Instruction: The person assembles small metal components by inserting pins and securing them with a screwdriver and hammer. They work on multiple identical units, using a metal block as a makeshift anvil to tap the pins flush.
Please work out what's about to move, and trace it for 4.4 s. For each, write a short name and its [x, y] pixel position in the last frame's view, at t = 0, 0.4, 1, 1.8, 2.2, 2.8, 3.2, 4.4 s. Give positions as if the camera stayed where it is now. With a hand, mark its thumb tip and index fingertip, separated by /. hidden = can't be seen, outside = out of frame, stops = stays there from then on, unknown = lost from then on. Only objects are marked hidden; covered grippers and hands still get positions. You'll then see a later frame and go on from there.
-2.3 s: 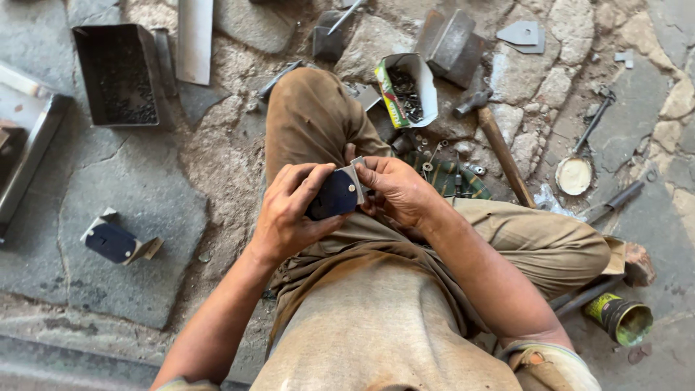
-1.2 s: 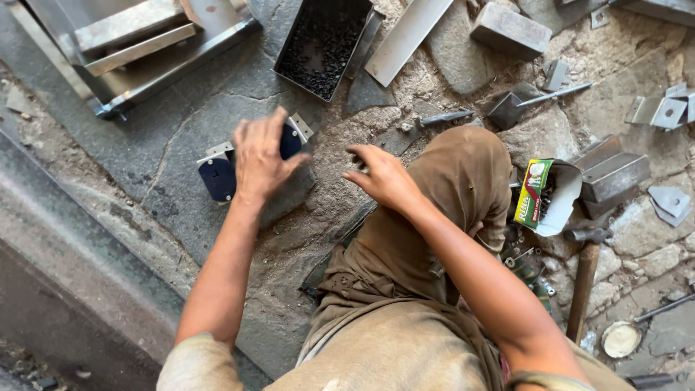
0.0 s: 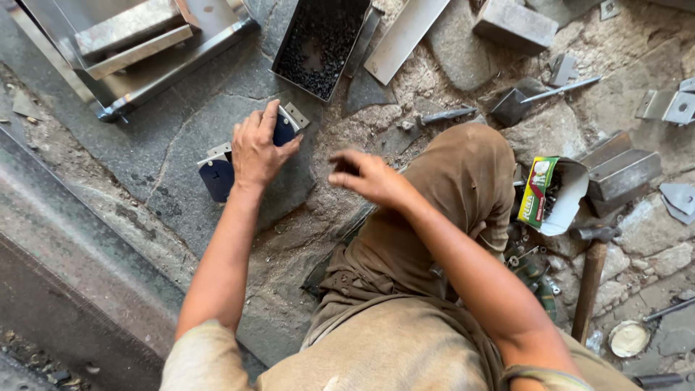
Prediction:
dark blue lock on metal bracket: [286, 125] [292, 212] stops
dark blue lock on metal bracket: [217, 176] [217, 176] [217, 176] [228, 109] [510, 128] [554, 147] [568, 151] [590, 139]
small ball-peen hammer: hidden hidden hidden [473, 316] [473, 316] [473, 316] [473, 316] [487, 293]
green and yellow carton of pins: [553, 194] [553, 194] [553, 194] [553, 194] [523, 197] [609, 283] [605, 278] [605, 278]
left hand: [299, 142]/[274, 101] [281, 141]/[215, 86] [232, 168]/[170, 139] [245, 121]/[231, 109] [496, 129]/[503, 89] [554, 145]/[547, 133] [568, 150]/[561, 138] [591, 121]/[585, 113]
right hand: [332, 176]/[330, 155] [345, 183]/[345, 154] [361, 199]/[360, 174] [575, 281]/[591, 272] [531, 199]/[543, 197] [623, 302]/[637, 302] [528, 280]/[553, 276] [503, 313]/[519, 303]

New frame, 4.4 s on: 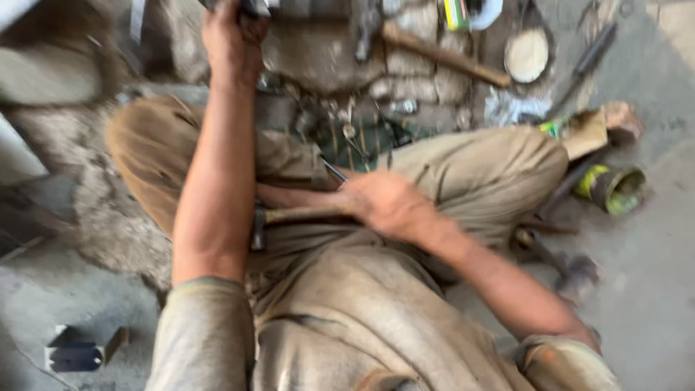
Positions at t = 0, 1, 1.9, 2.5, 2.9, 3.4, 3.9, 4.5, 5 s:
dark blue lock on metal bracket: [248, 7] [250, 12] [205, 5] [263, 2] [319, 22] [318, 33] [331, 32] [326, 21] [326, 9]
small ball-peen hammer: [324, 211] [352, 36] [364, 131] [352, 166] [401, 226] [406, 169] [390, 78] [395, 78] [413, 168]
rectangular steel block: [298, 20] [298, 20] [298, 20] [299, 90] [322, 121] stops
left hand: outside [249, 10]/[244, 1] outside [279, 42]/outside [313, 58]/outside [307, 67]/[298, 5] [314, 64]/[309, 16] [316, 58]/[304, 2] [138, 99]/[116, 77]
right hand: [350, 207]/[351, 187] [359, 81]/[370, 37] [356, 130]/[363, 97] [304, 119]/[320, 77] [345, 182]/[354, 146] [398, 171]/[401, 148] [385, 91]/[399, 56] [392, 85]/[394, 59] [409, 159]/[407, 138]

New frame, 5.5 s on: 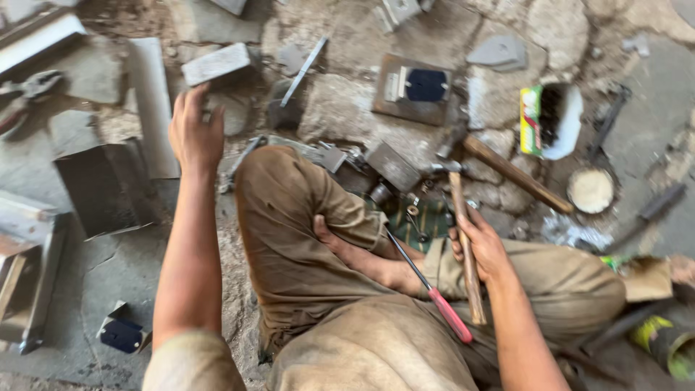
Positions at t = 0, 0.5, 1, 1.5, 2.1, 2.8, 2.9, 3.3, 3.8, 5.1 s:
small ball-peen hammer: [464, 234] [464, 235] [449, 219] [440, 222] [432, 235] [608, 292] [617, 303] [625, 306] [611, 280] [601, 279]
red-handled screwdriver: [431, 291] [431, 291] [431, 291] [431, 291] [431, 291] [419, 283] [437, 269] [354, 69] [287, 58] [287, 58]
pointed steel punch: [248, 154] [248, 154] [227, 145] [170, 139] [204, 191] stops
left hand: [221, 111]/[208, 89] [214, 158]/[207, 153] [210, 170]/[203, 156] [166, 145]/[155, 143] [268, 118]/[259, 105] [379, 251]/[389, 246] [385, 246]/[390, 238] [345, 104]/[347, 98] [369, 126]/[380, 101] [118, 135]/[105, 132]
right hand: [461, 219]/[458, 204] [457, 215]/[457, 213] [439, 203]/[439, 198] [432, 202]/[433, 191] [422, 213]/[437, 191] [570, 308]/[616, 288] [587, 312]/[631, 290] [599, 307]/[629, 290] [584, 284]/[608, 267] [576, 282]/[609, 258]

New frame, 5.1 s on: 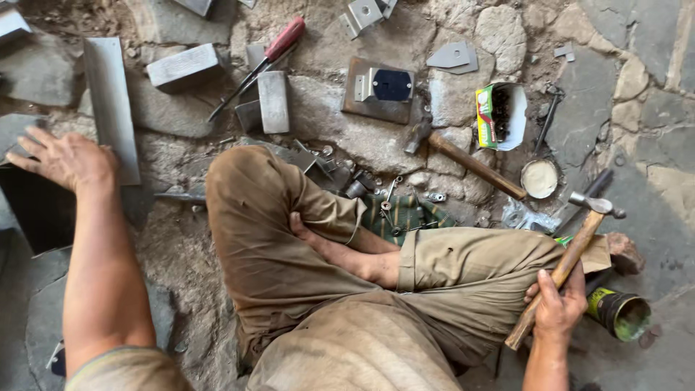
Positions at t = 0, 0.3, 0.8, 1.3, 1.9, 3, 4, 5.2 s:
small ball-peen hammer: [565, 266] [563, 266] [572, 274] [559, 249] [486, 207] [396, 116] [480, 182] [500, 148]
flat steel chisel: hidden hidden hidden [49, 161] [320, 62] [335, 71] [408, 65] [401, 90]
left hand: [81, 143]/[66, 140] [115, 140]/[92, 146] [126, 164]/[80, 117] [95, 151]/[72, 143] [313, 70]/[299, 43] [344, 80]/[341, 62] [409, 78]/[409, 60] [408, 98]/[407, 85]
right hand: [543, 271]/[571, 246] [545, 273]/[572, 251] [531, 267]/[550, 251] [525, 255]/[547, 241] [470, 235]/[491, 199] [393, 144]/[404, 102] [464, 211]/[491, 180] [477, 187]/[515, 155]

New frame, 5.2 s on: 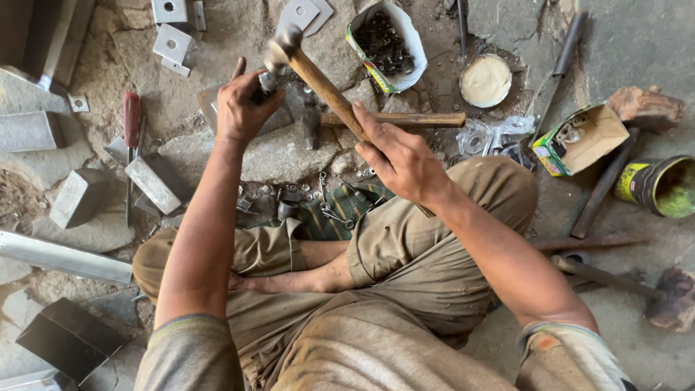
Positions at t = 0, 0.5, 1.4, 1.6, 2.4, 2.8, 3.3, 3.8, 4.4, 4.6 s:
dark blue lock on metal bracket: [242, 95] [242, 95] [242, 95] [246, 77] [162, 280] [155, 276] [157, 280] [162, 277] [151, 287] [129, 316]
small ball-peen hammer: [342, 111] [321, 109] [391, 174] [385, 176] [310, 155] stops
flat steel chisel: [267, 83] [266, 81] [240, 143] stops
bunch of keys: [325, 206] [325, 206] [325, 206] [325, 206] [308, 151] [296, 179] [190, 267] [209, 259] [212, 255] [194, 284]
left hand: [281, 85]/[272, 73] [279, 92]/[271, 76] [250, 116]/[212, 74] [254, 99]/[227, 60] [195, 285]/[139, 286] [192, 281]/[133, 278] [191, 282]/[140, 276] [198, 281]/[148, 274] [194, 284]/[129, 277] [187, 306]/[119, 312]
right hand: [361, 152]/[365, 106] [338, 141]/[341, 99] [398, 189]/[398, 155] [392, 184]/[392, 147] [311, 160]/[321, 158] [292, 174]/[290, 175] [181, 276]/[186, 266] [186, 270]/[197, 265] [187, 276]/[189, 261] [179, 297]/[146, 305]

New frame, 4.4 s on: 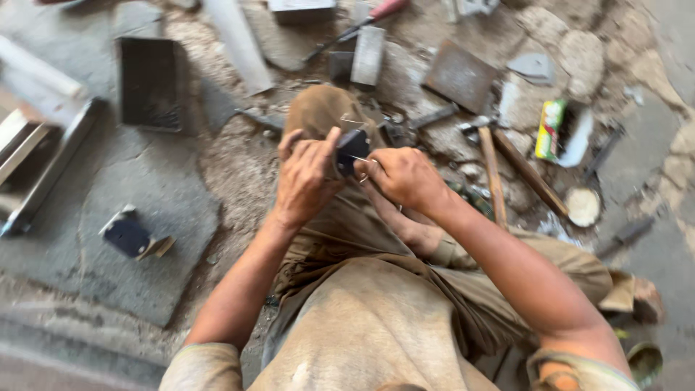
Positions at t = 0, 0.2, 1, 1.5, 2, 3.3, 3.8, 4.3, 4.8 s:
dark blue lock on metal bracket: [129, 235] [129, 235] [129, 235] [142, 238] [81, 245] [471, 84] stops
dark blue lock on metal bracket: [351, 150] [321, 154] [153, 198] stops
small ball-peen hammer: [492, 174] [492, 174] [492, 174] [492, 174] [491, 131] [544, 180] [480, 53] [527, 94] [503, 96]
flat steel chisel: [431, 117] [431, 117] [431, 117] [431, 117] hidden [453, 130] [444, 45] [453, 51] [462, 57]
bunch of keys: [367, 167] [327, 173] [174, 197] stops
left hand: [343, 175]/[336, 126] [324, 184]/[307, 142] [205, 203]/[143, 222] [159, 262]/[121, 234] [135, 233]/[81, 209] [440, 132]/[440, 128] [448, 60]/[445, 38] [453, 70]/[457, 54] [455, 73]/[459, 57]
right hand: [360, 166]/[370, 158] [359, 176]/[333, 157] [276, 232]/[261, 211] [292, 218]/[278, 208] [474, 137]/[486, 114] [524, 201]/[538, 195] [478, 100]/[502, 70] [502, 133]/[540, 102] [498, 135]/[528, 97]

